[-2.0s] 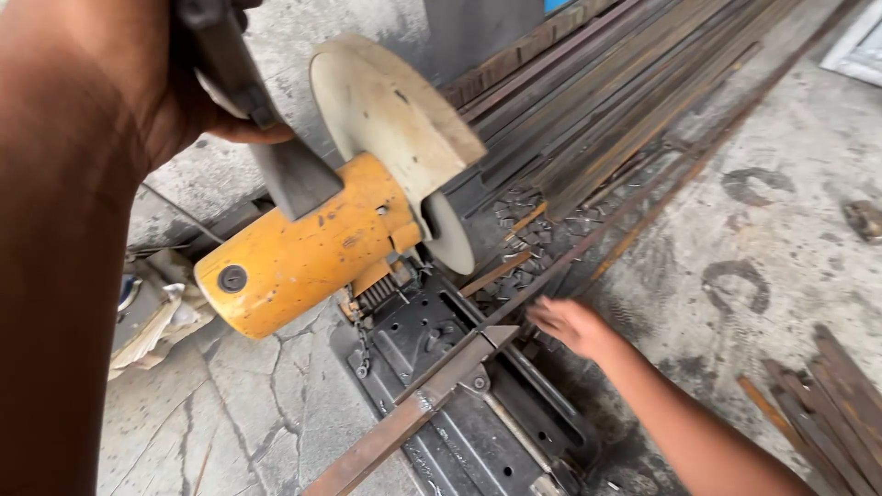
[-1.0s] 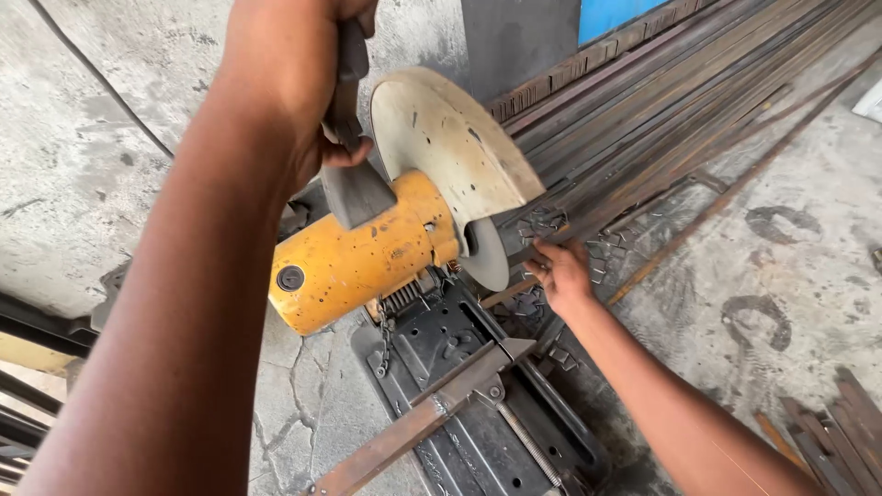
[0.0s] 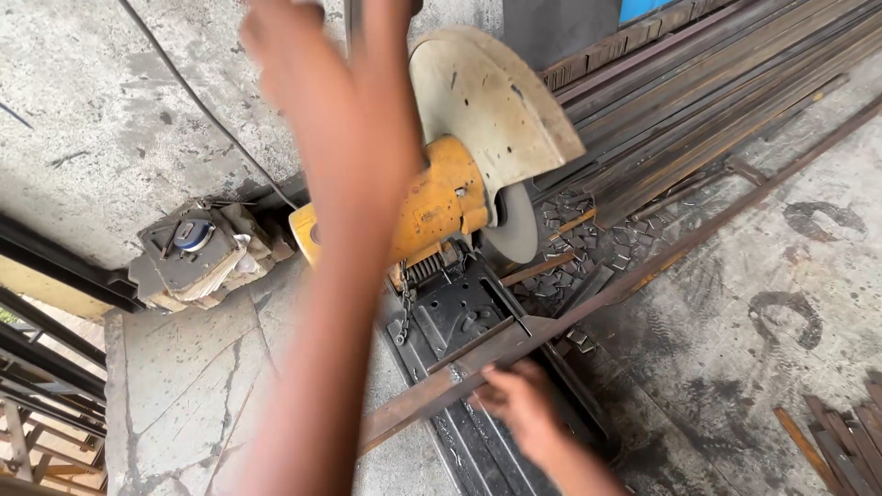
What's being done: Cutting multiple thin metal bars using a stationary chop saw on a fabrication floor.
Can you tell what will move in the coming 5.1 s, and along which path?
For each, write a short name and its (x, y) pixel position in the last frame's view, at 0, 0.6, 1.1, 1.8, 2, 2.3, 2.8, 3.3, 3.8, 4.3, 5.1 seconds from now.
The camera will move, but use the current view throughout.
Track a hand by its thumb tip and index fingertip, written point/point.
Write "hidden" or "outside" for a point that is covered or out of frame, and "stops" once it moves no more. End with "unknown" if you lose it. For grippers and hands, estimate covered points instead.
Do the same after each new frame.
yellow chop saw: (438, 200) (438, 200) (438, 200) (479, 280) (484, 298) (490, 301) (496, 316) (500, 322) (500, 321) (498, 326) (496, 333)
long thin rusty metal bar: (648, 269) (586, 277) (521, 311) (486, 341) (463, 367) (449, 384) (409, 401) (400, 406) (395, 402) (398, 406) (400, 412)
left hand: (390, 31)/(336, 25) (402, 402)/(393, 387) (374, 401)/(364, 397) (383, 395)/(372, 397) (386, 399)/(376, 401) (392, 401)/(384, 406) stops
right hand: (484, 370)/(482, 373) (523, 494)/(517, 488) (459, 197)/(459, 184) (586, 368)/(573, 286) (610, 412)/(591, 334) (630, 419)/(610, 342) (627, 456)/(603, 379) (635, 465)/(612, 393) (630, 460)/(615, 392) (632, 468)/(611, 398) (619, 474)/(607, 404)

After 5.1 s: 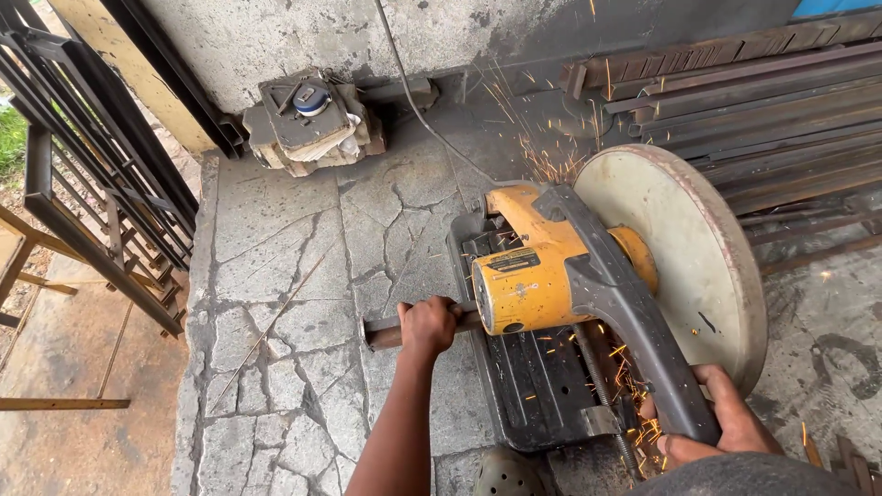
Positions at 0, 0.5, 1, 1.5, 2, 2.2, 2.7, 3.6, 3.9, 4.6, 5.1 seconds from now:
yellow chop saw: (584, 281) (582, 280) (588, 275) (613, 191) (667, 87) (667, 87) (614, 96) (616, 91) stops
long thin rusty metal bar: (470, 318) (468, 314) (468, 307) outside stops
short flat metal bar: hidden hidden hidden (484, 301) (805, 279) (790, 328) (680, 312) (660, 275) (668, 271) (654, 277) (764, 227)
left hand: (456, 305)/(449, 311) (456, 305)/(448, 307) (459, 302)/(456, 291) (455, 308)/(455, 302) (642, 369)/(665, 359) (765, 140)/(742, 106) outside outside outside outside outside
right hand: (665, 436)/(671, 378) (673, 445)/(673, 383) (674, 442)/(677, 380) (832, 242)/(835, 173) (761, 288)/(739, 276) (804, 312)/(767, 308) (695, 281)/(674, 296) (647, 258)/(650, 241) (656, 256)/(658, 241) (656, 264)/(640, 254) (724, 198)/(719, 217)

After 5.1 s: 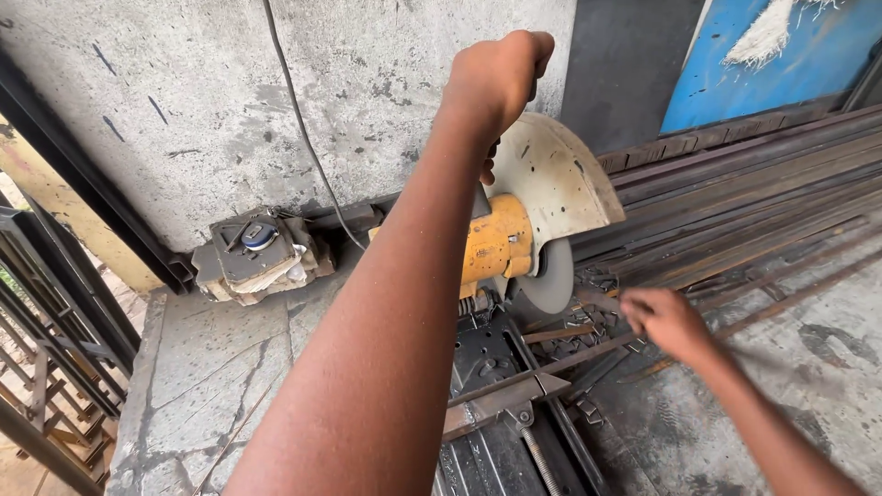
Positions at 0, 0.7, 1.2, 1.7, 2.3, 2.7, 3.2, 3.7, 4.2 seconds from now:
yellow chop saw: (493, 237) (494, 244) (500, 247) (505, 251) (525, 258) (521, 258) (510, 254) (517, 256) (524, 259)
short flat metal bar: (661, 328) outside outside outside (646, 439) (614, 408) (620, 452) (624, 430) (625, 397)
right hand: (623, 305)/(625, 322) outside outside outside (625, 416)/(618, 394) (592, 387)/(592, 368) (607, 366)/(589, 376) (610, 383)/(602, 381) (601, 370)/(593, 354)

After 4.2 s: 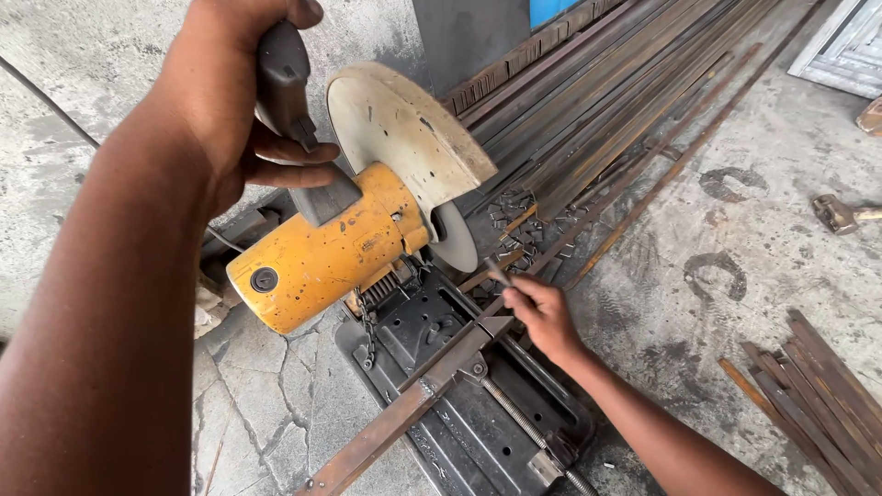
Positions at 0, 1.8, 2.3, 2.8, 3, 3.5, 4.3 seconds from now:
yellow chop saw: (365, 226) hidden (394, 225) (398, 224) (399, 227) (373, 228) (345, 243)
long thin rusty metal bar: (620, 186) (620, 184) (624, 159) (639, 150) (635, 157) (623, 160) (622, 188)
right hand: (505, 294)/(494, 281) (505, 279)/(508, 282) (510, 241)/(517, 236) (509, 239)/(508, 233) (511, 253)/(513, 238) (515, 245)/(518, 242) (506, 290)/(509, 289)

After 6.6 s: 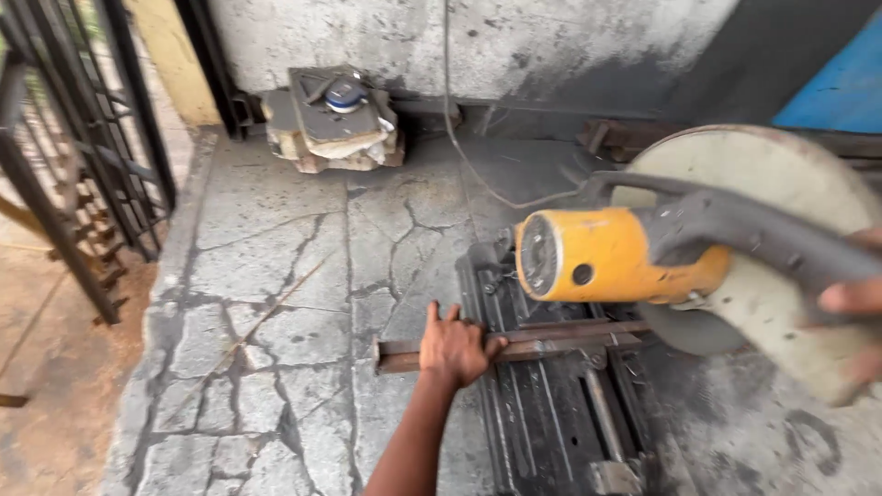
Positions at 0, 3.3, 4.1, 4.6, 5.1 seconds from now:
yellow chop saw: (661, 255) (616, 330) (652, 310) (805, 160) (805, 160)
long thin rusty metal bar: (586, 331) (472, 351) (470, 338) (808, 290) (808, 290)
short flat metal bar: hidden hidden hidden (514, 323) (819, 360)
left hand: (506, 336)/(474, 339) (501, 333)/(467, 362) (503, 330)/(488, 331) (530, 320)/(515, 323) (843, 293)/(837, 291)
right hand: (827, 320)/(807, 283) outside/(786, 466) (701, 486)/(704, 420) (747, 428)/(718, 401) (811, 348)/(798, 331)

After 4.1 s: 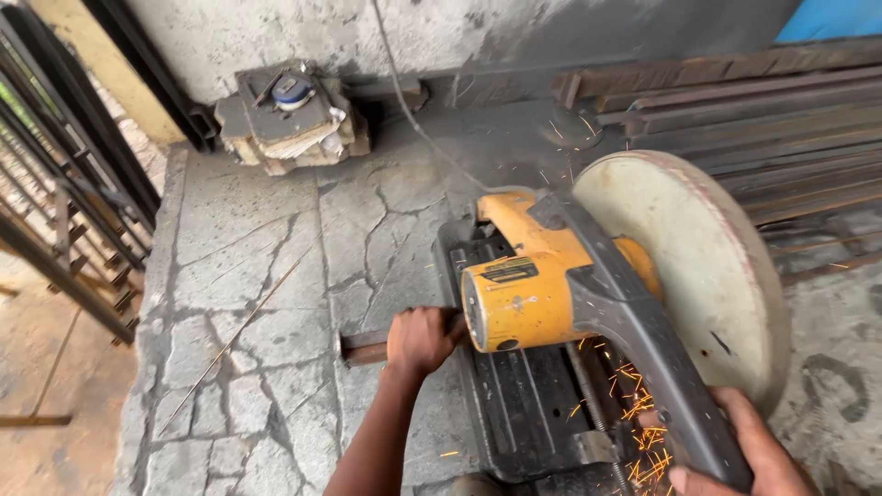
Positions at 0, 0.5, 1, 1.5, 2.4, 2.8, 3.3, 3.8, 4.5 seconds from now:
yellow chop saw: (586, 292) (667, 119) (667, 119) (649, 74) (678, 62) (675, 65) stops
long thin rusty metal bar: (459, 324) (809, 230) stops
short flat metal bar: hidden (472, 313) (794, 319) (716, 306) (636, 299) (629, 301) (625, 294) (652, 325) (671, 284)
left hand: (468, 320)/(457, 321) (488, 308)/(475, 312) (746, 265)/(745, 262) outside outside outside outside outside outside
right hand: (676, 464)/(678, 394) (710, 404)/(685, 375) (782, 307)/(771, 288) (703, 288)/(697, 265) (619, 275)/(627, 255) (617, 286)/(623, 273) (619, 279)/(618, 264) (654, 290)/(634, 294) (664, 256)/(649, 273)

